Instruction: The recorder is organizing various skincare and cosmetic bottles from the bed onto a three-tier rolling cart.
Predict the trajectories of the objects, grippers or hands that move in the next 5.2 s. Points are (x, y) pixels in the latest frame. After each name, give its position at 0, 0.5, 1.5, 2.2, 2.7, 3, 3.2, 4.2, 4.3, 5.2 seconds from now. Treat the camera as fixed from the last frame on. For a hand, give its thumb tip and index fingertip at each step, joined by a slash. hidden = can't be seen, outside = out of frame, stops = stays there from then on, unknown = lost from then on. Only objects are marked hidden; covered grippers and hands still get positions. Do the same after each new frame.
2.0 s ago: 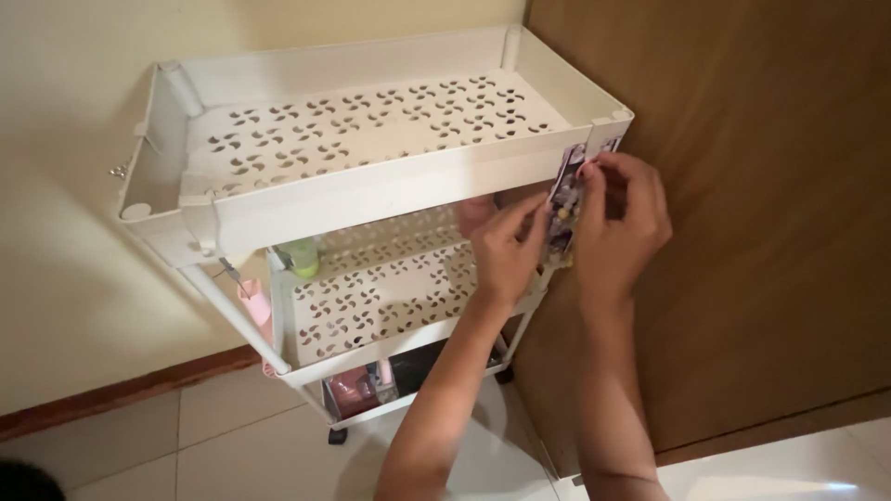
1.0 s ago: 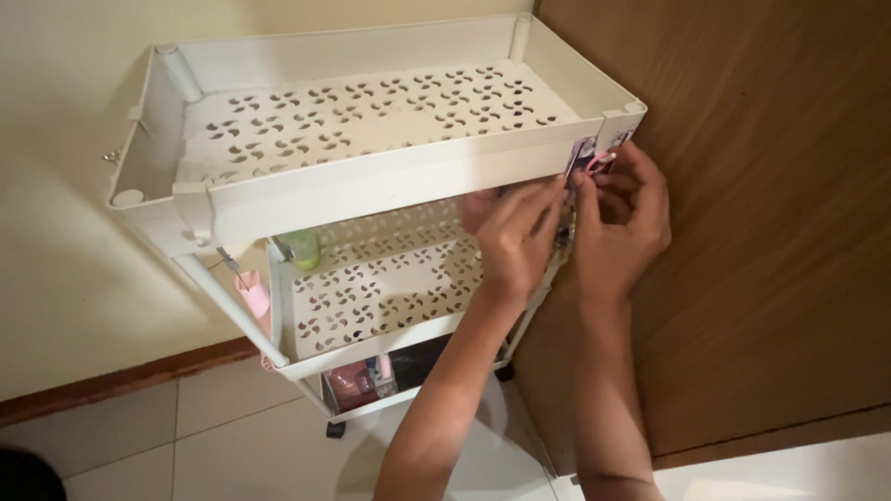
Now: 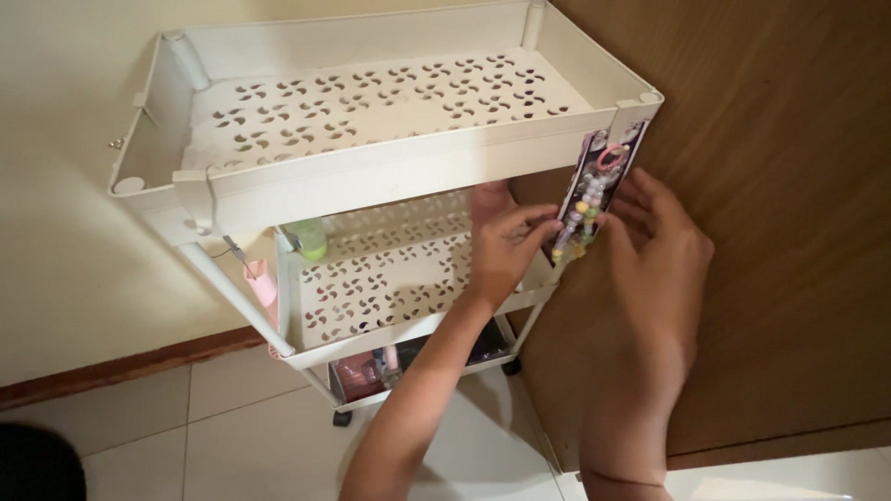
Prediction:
beaded keychain with pink ring: (589, 203) (583, 201) (588, 228) (290, 284) (413, 257) (520, 238) (592, 231) (586, 235) (581, 228) (582, 217)
white plastic clip-on hook: (195, 202) (195, 202) (195, 202) (206, 210) (252, 197) (389, 160) (432, 149) (602, 125) (606, 127) (605, 136)
left hand: (555, 226)/(555, 209) (546, 229)/(549, 213) (577, 274)/(554, 230) (208, 232)/(186, 169) (274, 213)/(257, 152) (399, 167)/(391, 123) (449, 152)/(438, 124) (612, 116)/(590, 96) (619, 114)/(596, 94) (582, 188)/(598, 137)
right hand: (605, 217)/(636, 168) (573, 209)/(618, 158) (593, 216)/(593, 206) (270, 230)/(267, 262) (404, 185)/(384, 206) (540, 169)/(512, 174) (617, 157)/(605, 148) (589, 181)/(615, 181) (591, 181)/(614, 172) (583, 166)/(636, 131)

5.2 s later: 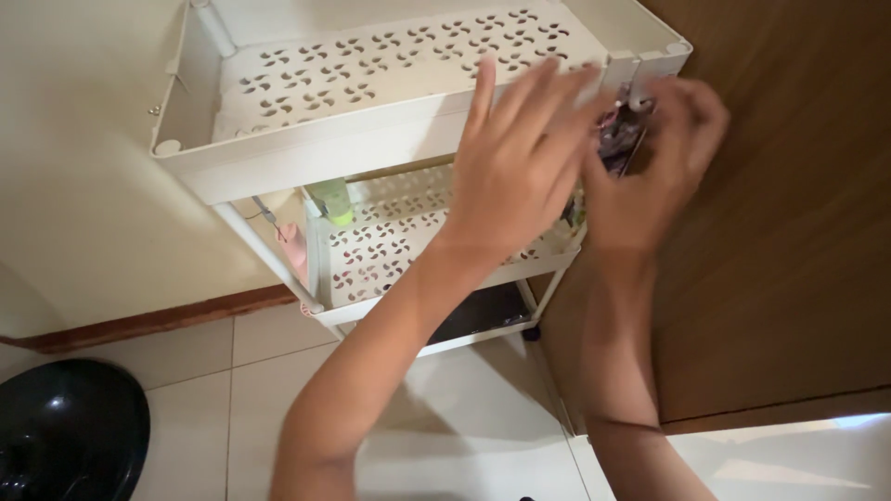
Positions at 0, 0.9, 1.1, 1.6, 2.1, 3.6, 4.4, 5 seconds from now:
beaded keychain with pink ring: (588, 170) (584, 158) (584, 158) (584, 158) hidden (566, 177) (422, 363) (445, 240)
left hand: (585, 138)/(601, 84) (584, 200)/(559, 100) (623, 194)/(592, 76) (630, 207)/(599, 88) (636, 207)/(607, 74) (480, 390)/(475, 246) (487, 331)/(496, 235) (492, 265)/(490, 246)
right hand: (589, 117)/(643, 77) (541, 138)/(616, 55) (541, 131)/(642, 62) (586, 164)/(643, 86) (573, 148)/(657, 53) (590, 131)/(607, 132) (462, 297)/(445, 286) (571, 187)/(580, 185)

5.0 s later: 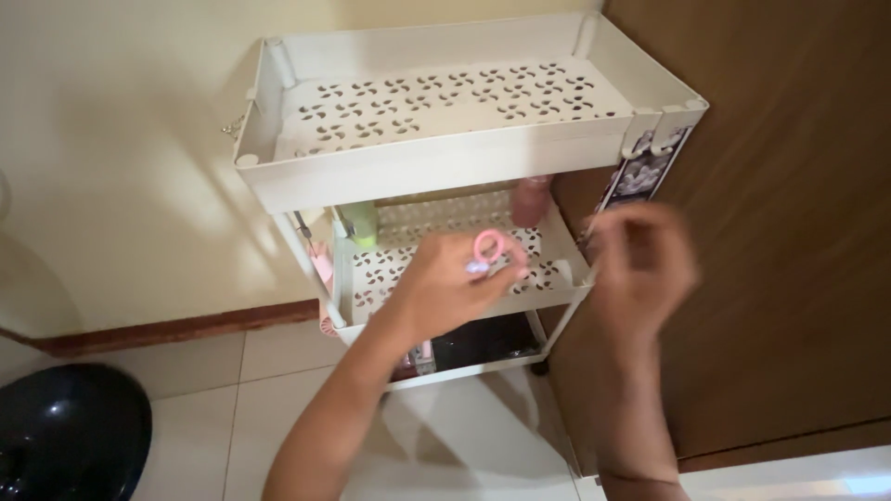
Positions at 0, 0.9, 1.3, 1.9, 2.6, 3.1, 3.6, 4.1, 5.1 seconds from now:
beaded keychain with pink ring: (484, 255) (516, 201) (518, 202) (516, 203) (507, 202) (393, 212) (505, 283) (508, 164) (610, 130)
white plastic clip-on hook: (639, 131) (651, 121) (656, 121) (645, 118) (655, 113) (399, 153) (336, 167) stops
left hand: (527, 280)/(524, 263) (626, 133)/(634, 106) (627, 145)/(638, 92) (618, 139)/(632, 92) (618, 145)/(646, 95) (405, 181)/(397, 130) (515, 238)/(538, 211) (635, 127)/(621, 122) (676, 96)/(687, 68)
right hand: (602, 214)/(610, 213) (670, 122)/(675, 96) (680, 120)/(688, 93) (651, 127)/(665, 94) (664, 152)/(679, 97) (642, 152)/(682, 98) (604, 169)/(633, 129) (651, 143)/(693, 99) (670, 260)/(670, 213)

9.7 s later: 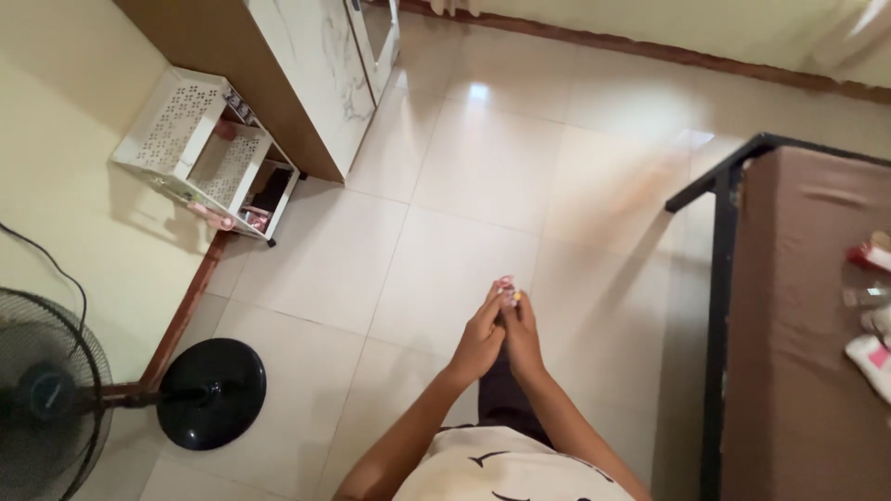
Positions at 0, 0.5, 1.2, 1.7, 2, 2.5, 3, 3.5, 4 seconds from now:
beaded keychain with pink ring: (508, 292) (489, 40) outside outside outside outside (404, 48) (385, 118) (381, 114)
marble-patterned wardrobe door: (320, 70) (320, 70) outside (230, 30) (264, 66) (300, 296) stops
left hand: (497, 321)/(507, 289) (486, 53)/(490, 30) outside outside outside outside (370, 54)/(372, 63) (353, 110)/(342, 118) (346, 108)/(355, 116)
right hand: (505, 298)/(499, 293) (489, 37)/(480, 36) outside outside outside outside (392, 53)/(393, 59) (377, 107)/(378, 112) (377, 106)/(377, 107)

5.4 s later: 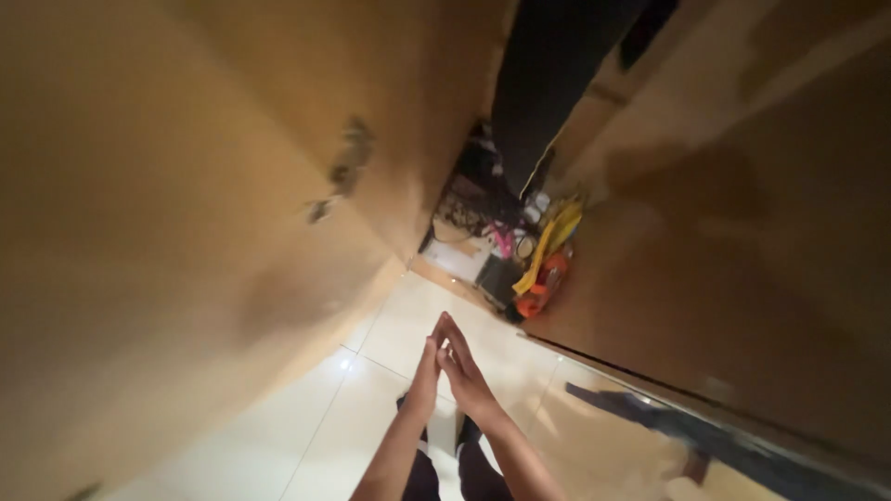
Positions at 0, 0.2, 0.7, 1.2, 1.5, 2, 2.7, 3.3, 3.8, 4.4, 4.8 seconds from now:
marble-patterned wardrobe door: (209, 209) (209, 209) (101, 207) (69, 429) outside hidden hidden hidden hidden hidden hidden
left hand: (428, 339)/(443, 318) (394, 432)/(404, 365) outside outside outside outside outside outside outside outside outside
right hand: (442, 351)/(448, 320) (423, 444)/(404, 390) outside outside outside outside outside outside outside outside outside

